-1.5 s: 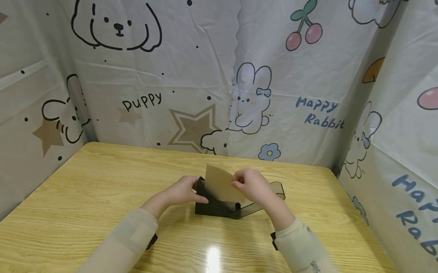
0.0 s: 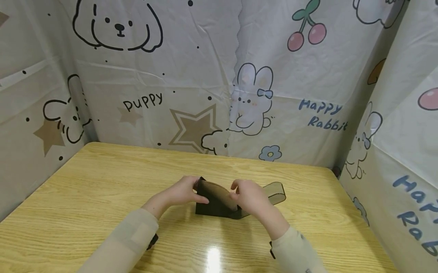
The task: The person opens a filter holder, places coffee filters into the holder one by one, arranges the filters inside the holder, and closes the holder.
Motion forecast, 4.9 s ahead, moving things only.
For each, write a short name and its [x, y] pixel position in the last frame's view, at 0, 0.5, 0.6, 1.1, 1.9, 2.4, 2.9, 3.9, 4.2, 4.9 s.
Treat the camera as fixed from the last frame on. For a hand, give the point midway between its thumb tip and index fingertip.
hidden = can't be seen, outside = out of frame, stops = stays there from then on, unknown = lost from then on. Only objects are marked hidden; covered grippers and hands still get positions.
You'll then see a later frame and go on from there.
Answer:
black filter holder with translucent lid: [218, 203] [218, 203] [218, 202] [218, 202] [226, 200] [228, 198] [228, 199] [227, 197] [227, 196] [229, 193]
left hand: [205, 195] [204, 197] [204, 198] [204, 199] [213, 196] [215, 195] [215, 196] [215, 195] [214, 195] [217, 190]
right hand: [225, 191] [261, 192] [260, 191] [238, 183] [231, 186] [229, 185] [226, 186] [223, 188] [223, 190] [225, 186]

